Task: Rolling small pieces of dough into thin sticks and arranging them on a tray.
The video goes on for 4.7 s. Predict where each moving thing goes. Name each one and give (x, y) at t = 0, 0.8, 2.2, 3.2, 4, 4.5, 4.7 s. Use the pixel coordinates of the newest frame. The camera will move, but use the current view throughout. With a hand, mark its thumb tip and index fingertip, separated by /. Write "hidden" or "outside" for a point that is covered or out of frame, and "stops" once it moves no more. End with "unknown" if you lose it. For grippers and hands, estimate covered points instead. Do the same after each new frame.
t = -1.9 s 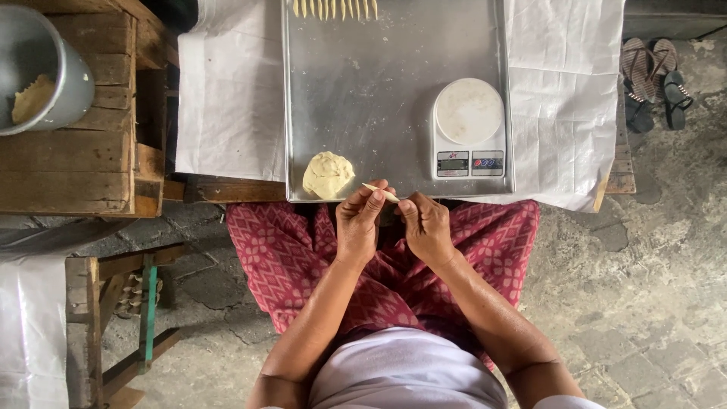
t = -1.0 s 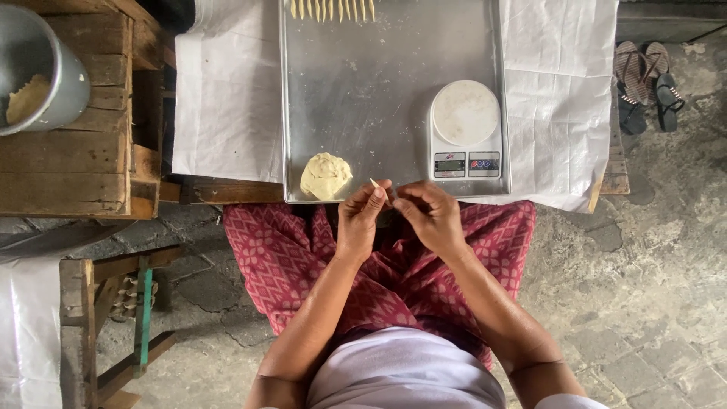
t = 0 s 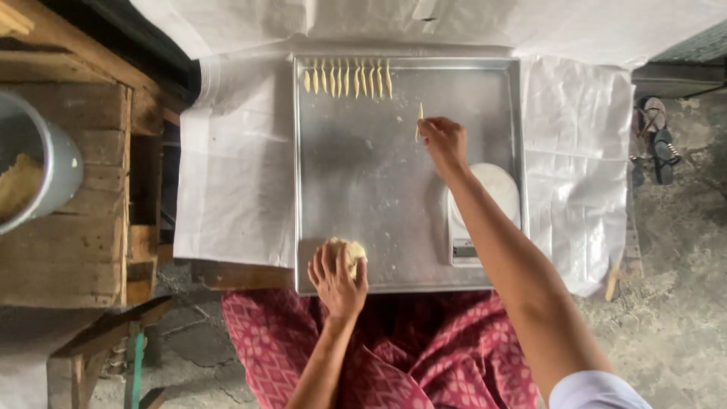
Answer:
tapered dough stick: (419, 123) (394, 63) (415, 129) stops
small dough piece / stick: hidden hidden hidden (388, 254) (479, 198) (493, 208) (493, 208)
right hand: (419, 123)/(420, 126) (401, 81)/(400, 85) (356, 255)/(359, 257) (387, 250)/(388, 251) (477, 194)/(476, 191) (501, 239)/(496, 231) (485, 260)/(486, 250)

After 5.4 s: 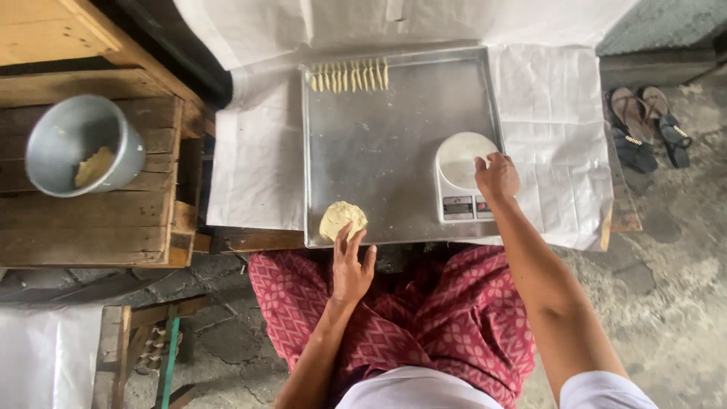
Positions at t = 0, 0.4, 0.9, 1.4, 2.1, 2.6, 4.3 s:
small dough piece / stick: (480, 162) (482, 167) (426, 216) (390, 237) (386, 241) (389, 243) hidden
left hand: (374, 245)/(366, 229) (373, 247)/(365, 229) (384, 244)/(376, 226) (385, 241)/(385, 230) (381, 242)/(394, 244) (386, 242)/(397, 242) (358, 249)/(378, 210)
right hand: (478, 161)/(486, 160) (482, 172)/(482, 168) (430, 207)/(425, 217) (393, 236)/(391, 230) (392, 241)/(387, 237) (387, 244)/(390, 245) (355, 261)/(403, 182)

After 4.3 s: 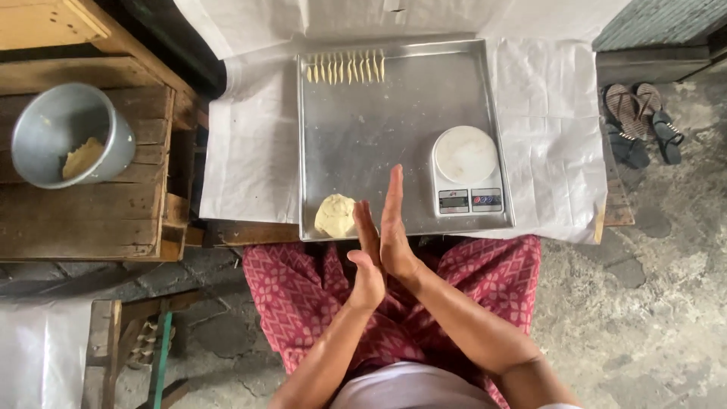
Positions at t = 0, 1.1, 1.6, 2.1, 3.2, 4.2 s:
left hand: (349, 250)/(369, 210) (358, 237)/(365, 201) (358, 223)/(385, 194) (318, 244)/(338, 199) (352, 241)/(363, 209) (318, 234)/(367, 187)
right hand: (347, 261)/(393, 181) (367, 281)/(390, 196) (379, 269)/(393, 190) (384, 274)/(387, 199) (375, 255)/(382, 182) (442, 246)/(423, 172)

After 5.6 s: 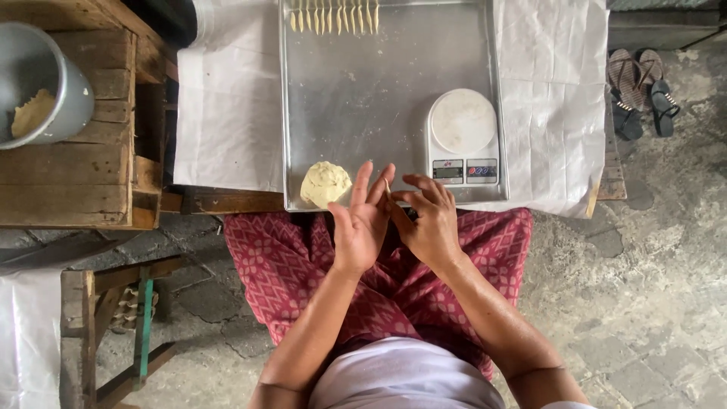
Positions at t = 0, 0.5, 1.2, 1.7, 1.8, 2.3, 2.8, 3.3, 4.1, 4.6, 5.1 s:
small dough piece / stick: (389, 192) (399, 134) (390, 18) stops
left hand: (323, 207)/(370, 160) (341, 178)/(344, 152) (354, 180)/(340, 168) (356, 183)/(342, 171) (357, 183)/(343, 171) (354, 181)/(342, 170) (351, 190)/(329, 160) (343, 192)/(338, 164) (344, 197)/(336, 165) stops
right hand: (386, 205)/(391, 196) (398, 140)/(399, 137) (395, 19)/(395, 25) (402, 22)/(398, 31) (400, 22)/(396, 29) (399, 31)/(397, 40) (355, 157)/(353, 159) (345, 179)/(350, 181) (350, 178)/(351, 181) stops

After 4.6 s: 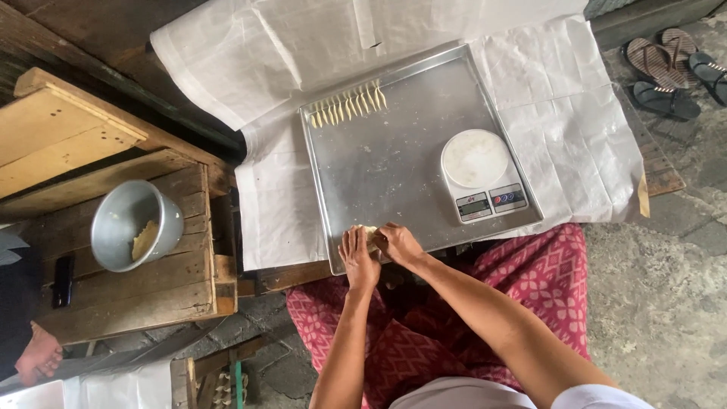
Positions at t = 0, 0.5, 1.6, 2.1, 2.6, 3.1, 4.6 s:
small dough piece: hidden hidden (395, 217) (407, 206) (465, 160) (392, 226) (403, 230)
left hand: (380, 253)/(362, 226) (380, 252)/(361, 225) (376, 247)/(358, 223) (375, 247)/(357, 223) (377, 248)/(358, 224) (377, 247)/(358, 222) (403, 234)/(401, 222)
right hand: (376, 239)/(379, 240) (380, 240)/(381, 240) (392, 218)/(391, 221) (407, 206)/(408, 203) (464, 163)/(465, 159) (391, 231)/(391, 228) (407, 225)/(406, 224)

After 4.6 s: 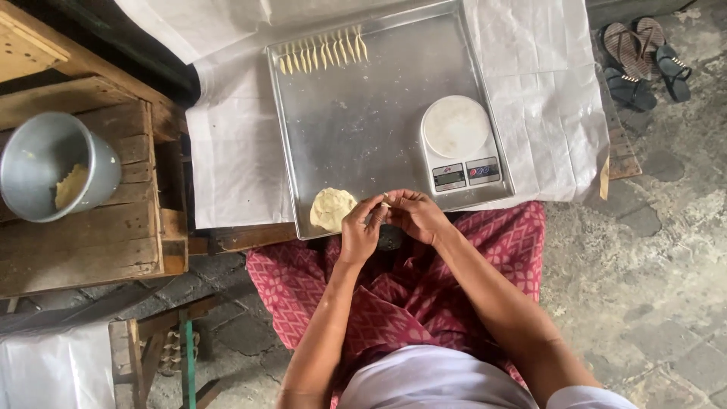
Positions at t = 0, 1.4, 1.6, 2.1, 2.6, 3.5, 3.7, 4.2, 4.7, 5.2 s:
small dough piece: (385, 203) (459, 120) (447, 121) (447, 121) (449, 129) (374, 226) (381, 234) hidden hidden hidden
left hand: (385, 207)/(383, 194) (365, 213)/(365, 207) (363, 216)/(364, 210) (370, 221)/(368, 215) (375, 225)/(373, 218) (379, 223)/(383, 219) (381, 228)/(379, 222) (380, 234)/(377, 220) (385, 236)/(378, 214) (389, 244)/(382, 220)
right hand: (388, 197)/(387, 196) (460, 128)/(460, 122) (465, 136)/(467, 129) (464, 141)/(467, 135) (450, 133)/(447, 127) (384, 229)/(376, 221) (384, 234)/(377, 224) (383, 242)/(375, 232) (385, 240)/(390, 241) (384, 253)/(374, 241)

